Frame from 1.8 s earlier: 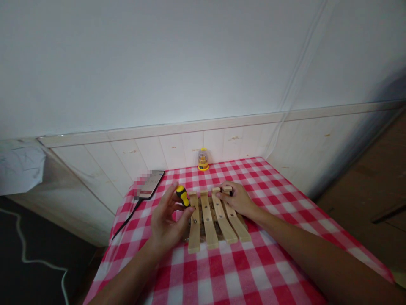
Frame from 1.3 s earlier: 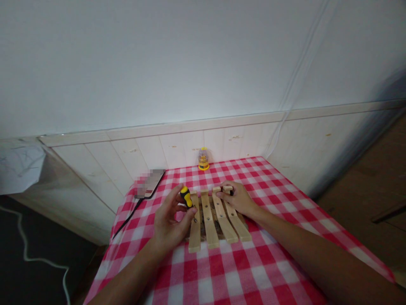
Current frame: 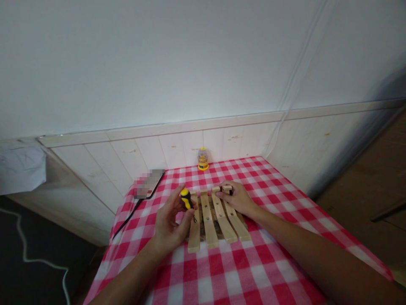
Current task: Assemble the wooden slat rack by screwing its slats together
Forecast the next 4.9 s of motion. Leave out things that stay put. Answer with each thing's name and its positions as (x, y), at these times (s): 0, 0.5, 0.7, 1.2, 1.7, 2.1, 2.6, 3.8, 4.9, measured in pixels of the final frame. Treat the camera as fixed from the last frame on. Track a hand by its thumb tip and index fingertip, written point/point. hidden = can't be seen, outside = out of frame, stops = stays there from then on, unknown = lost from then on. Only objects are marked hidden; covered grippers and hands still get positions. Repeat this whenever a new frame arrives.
yellow and black screwdriver: (187, 198) (179, 189) (182, 190) (186, 190) (184, 190) (182, 192) (185, 197) (188, 198) (183, 190)
left hand: (191, 207)/(183, 182) (189, 196)/(173, 178) (190, 197)/(176, 180) (192, 199)/(180, 181) (189, 200)/(178, 178) (189, 200)/(176, 180) (194, 206)/(180, 183) (192, 207)/(184, 186) (190, 199)/(176, 181)

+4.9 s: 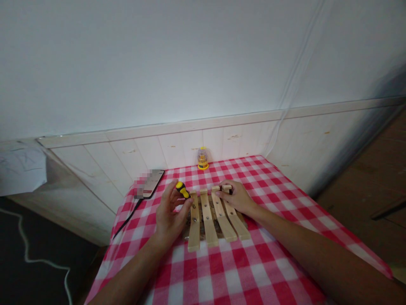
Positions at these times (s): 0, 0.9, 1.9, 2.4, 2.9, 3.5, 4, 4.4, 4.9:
yellow and black screwdriver: (183, 190) (184, 190) (185, 197) (188, 199) (186, 200) (179, 195) (181, 192) (185, 192) (186, 192)
left hand: (190, 198)/(176, 180) (188, 199)/(177, 177) (192, 207)/(181, 185) (192, 207)/(184, 187) (189, 209)/(184, 185) (187, 202)/(174, 181) (187, 200)/(176, 180) (188, 200)/(181, 182) (189, 200)/(181, 184)

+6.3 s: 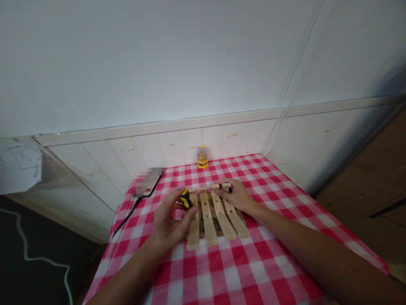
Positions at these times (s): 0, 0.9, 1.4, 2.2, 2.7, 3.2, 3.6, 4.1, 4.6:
yellow and black screwdriver: (186, 199) (185, 200) (184, 199) (181, 189) (184, 189) (184, 189) (181, 192) (181, 196) (182, 196)
left hand: (191, 206)/(181, 188) (189, 206)/(183, 189) (187, 206)/(182, 186) (187, 198)/(176, 179) (189, 197)/(179, 180) (188, 198)/(179, 178) (187, 199)/(176, 179) (189, 203)/(178, 184) (190, 204)/(180, 186)

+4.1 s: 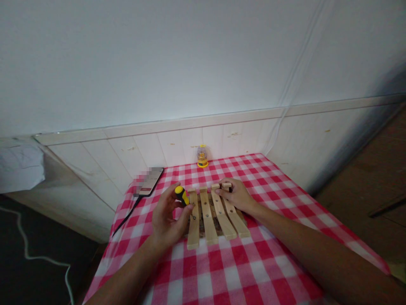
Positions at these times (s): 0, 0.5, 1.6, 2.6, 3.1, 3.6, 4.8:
yellow and black screwdriver: (181, 196) (182, 196) (182, 199) (180, 190) (185, 188) (185, 187) (183, 196)
left hand: (189, 203)/(178, 183) (190, 204)/(180, 186) (188, 204)/(184, 186) (186, 196)/(172, 174) (191, 197)/(180, 179) (188, 197)/(180, 177) (189, 204)/(179, 183)

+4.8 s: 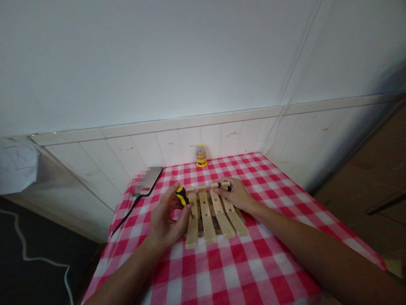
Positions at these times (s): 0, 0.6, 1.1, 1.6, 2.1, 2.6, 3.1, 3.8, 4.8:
yellow and black screwdriver: (182, 196) (181, 196) (179, 201) (180, 201) (175, 196) (181, 191) (182, 188) (189, 189) (194, 187)
left hand: (188, 203)/(178, 182) (188, 202)/(177, 183) (191, 205)/(176, 190) (188, 205)/(178, 190) (185, 202)/(171, 184) (187, 198)/(175, 180) (186, 196)/(173, 176) (190, 196)/(188, 189) (196, 209)/(189, 194)
right hand: (215, 188)/(217, 188) (215, 189)/(216, 188) (215, 188)/(217, 189) (214, 188)/(217, 188) (215, 188)/(216, 188) (214, 188)/(216, 189) (215, 189)/(217, 188) (206, 182)/(205, 166) (191, 189)/(187, 179)

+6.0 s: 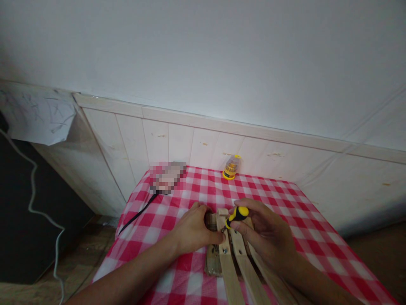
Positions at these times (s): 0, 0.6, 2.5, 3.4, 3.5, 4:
yellow and black screwdriver: (237, 216) (238, 213) (238, 235) (238, 235) (237, 237) (239, 239)
right hand: (232, 220)/(232, 205) (238, 217)/(236, 197) (236, 236)/(228, 222) (232, 243)/(227, 222) (234, 242)/(224, 225) (239, 239)/(226, 225)

